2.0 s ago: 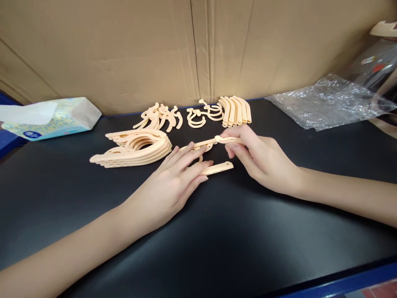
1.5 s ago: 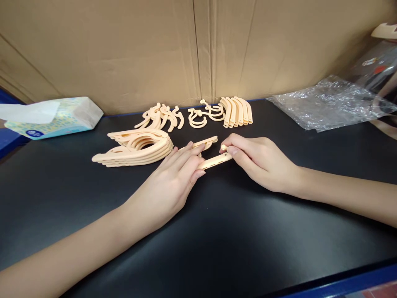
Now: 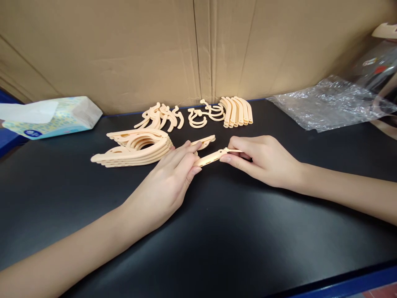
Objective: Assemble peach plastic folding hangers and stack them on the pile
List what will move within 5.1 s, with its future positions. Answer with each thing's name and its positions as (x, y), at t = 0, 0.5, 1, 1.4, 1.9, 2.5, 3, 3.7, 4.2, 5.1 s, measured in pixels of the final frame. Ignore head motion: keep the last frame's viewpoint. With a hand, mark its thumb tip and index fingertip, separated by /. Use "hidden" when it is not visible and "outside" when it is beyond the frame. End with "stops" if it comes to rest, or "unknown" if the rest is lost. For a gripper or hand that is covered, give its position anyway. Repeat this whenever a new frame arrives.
peach plastic folding hanger: (198, 154) (201, 156) (201, 156) (201, 157) (201, 157) (203, 158) (205, 160) (202, 158) stops
small curved peach hanger extension: (236, 151) (236, 154) (237, 155) (236, 158) (237, 161) (238, 165) (241, 168) (253, 143) (226, 152) (224, 158)
left hand: (199, 170)/(202, 167) (201, 172)/(204, 170) (201, 173)/(203, 172) (201, 174)/(203, 173) (202, 174)/(203, 171) (202, 174)/(204, 172) (203, 175)/(205, 176) (209, 180)/(207, 168) (208, 180)/(203, 179) (209, 183)/(202, 180)
right hand: (221, 158)/(237, 161) (222, 162)/(237, 165) (222, 161)/(241, 166) (223, 164)/(237, 165) (223, 166)/(239, 161) (223, 167)/(240, 163) (224, 174)/(238, 168) (242, 177)/(241, 184) (233, 175)/(229, 178) (222, 175)/(236, 175)

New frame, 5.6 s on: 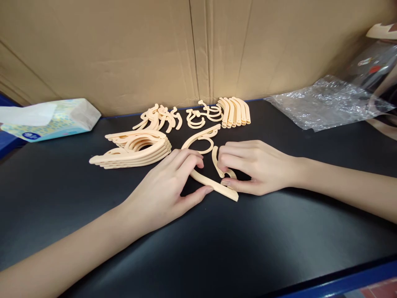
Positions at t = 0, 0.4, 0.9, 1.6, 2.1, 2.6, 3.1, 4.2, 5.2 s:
small curved peach hanger extension: (217, 165) (212, 169) (210, 177) (213, 181) hidden hidden hidden hidden hidden
left hand: (210, 186)/(204, 171) (211, 188)/(206, 163) (213, 188)/(203, 166) (213, 188)/(199, 175) (209, 184)/(199, 175) (209, 184)/(206, 165) (209, 183)/(206, 162) (207, 182)/(204, 160) (205, 180)/(204, 163)
right hand: (223, 179)/(229, 177) (222, 202)/(226, 179) (225, 212)/(227, 185) (228, 221)/(224, 184) (225, 187)/(222, 179) (225, 186)/(222, 177) (223, 173)/(224, 171) (225, 162)/(225, 165) (226, 152)/(228, 157)

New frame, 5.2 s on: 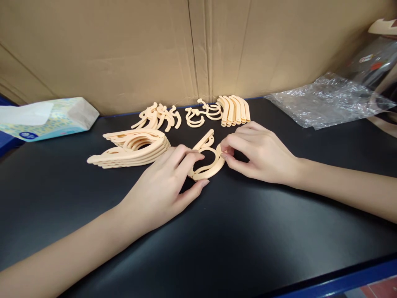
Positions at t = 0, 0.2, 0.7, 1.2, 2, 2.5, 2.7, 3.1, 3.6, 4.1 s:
peach plastic folding hanger: (205, 159) (206, 158) (211, 162) (215, 169) (216, 168) (213, 177) (214, 177) (212, 176) (214, 172) (213, 171)
left hand: (204, 180)/(203, 162) (204, 179)/(205, 162) (206, 184)/(211, 171) (185, 173)/(211, 164) (205, 179)/(209, 159) (218, 204)/(210, 157) (217, 200)/(212, 159) (216, 198)/(206, 160) (216, 197)/(205, 152) (212, 191)/(209, 150)
right hand: (225, 151)/(227, 156) (224, 153)/(225, 155) (223, 153)/(226, 155) (222, 154)/(224, 156) (221, 160)/(221, 160) (219, 186)/(226, 174) (220, 177)/(228, 173) (218, 164)/(226, 160) (217, 164)/(235, 168) (216, 162)/(238, 169)

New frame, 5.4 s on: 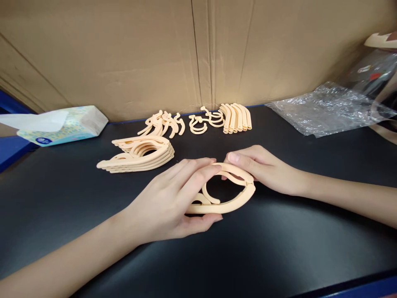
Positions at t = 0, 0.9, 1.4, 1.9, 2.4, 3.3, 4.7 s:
peach plastic folding hanger: (214, 189) (123, 133) (134, 147) (137, 148) (138, 148) (134, 149) (134, 148)
left hand: (216, 210)/(220, 172) (130, 144)/(121, 116) (137, 159)/(144, 134) (136, 158)/(147, 134) (136, 158)/(147, 133) (122, 166)/(123, 132) (114, 159)/(117, 132)
right hand: (224, 158)/(232, 183) (223, 149)/(229, 171) (221, 153)/(227, 173) (219, 154)/(225, 174) (220, 157)/(225, 175) stops

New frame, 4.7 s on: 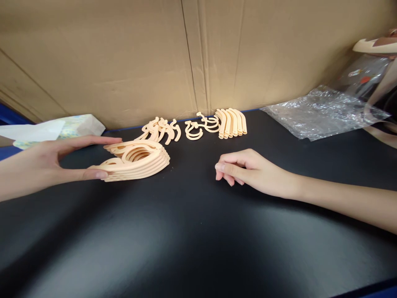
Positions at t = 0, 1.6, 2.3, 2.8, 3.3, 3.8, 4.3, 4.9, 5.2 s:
left hand: (109, 168)/(113, 140) (100, 146)/(114, 128) (184, 213)/(202, 199) (207, 187)/(215, 175) (206, 188)/(216, 169) stops
right hand: (214, 166)/(220, 184) (214, 167)/(220, 185) (212, 159)/(218, 178) (210, 157)/(217, 175) (216, 145)/(220, 163) (237, 123)/(231, 118) (239, 119)/(239, 125) (250, 119)/(255, 119) (246, 117)/(253, 118)

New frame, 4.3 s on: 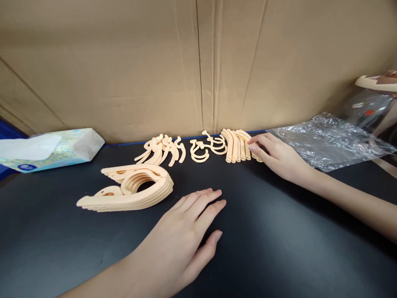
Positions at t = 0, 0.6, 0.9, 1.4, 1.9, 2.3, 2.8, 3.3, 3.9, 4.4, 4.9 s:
pair of curved peach hanger arms: (250, 143) (255, 142) (255, 141) (237, 158) (226, 198) (224, 201) stops
left hand: (215, 229)/(228, 204) (215, 230)/(228, 205) (216, 229)/(228, 205) (211, 224)/(225, 206) (211, 221)/(226, 214) (213, 221)/(223, 213) (214, 220)/(227, 208) (215, 221)/(228, 211) (179, 144)/(171, 147) (176, 146)/(185, 145) (179, 144)/(180, 146)
right hand: (251, 145)/(249, 149) (261, 144)/(266, 144) (257, 142)/(264, 143) (245, 165)/(247, 164) (230, 200)/(233, 202) (228, 203)/(231, 204) (227, 206)/(229, 205) stops

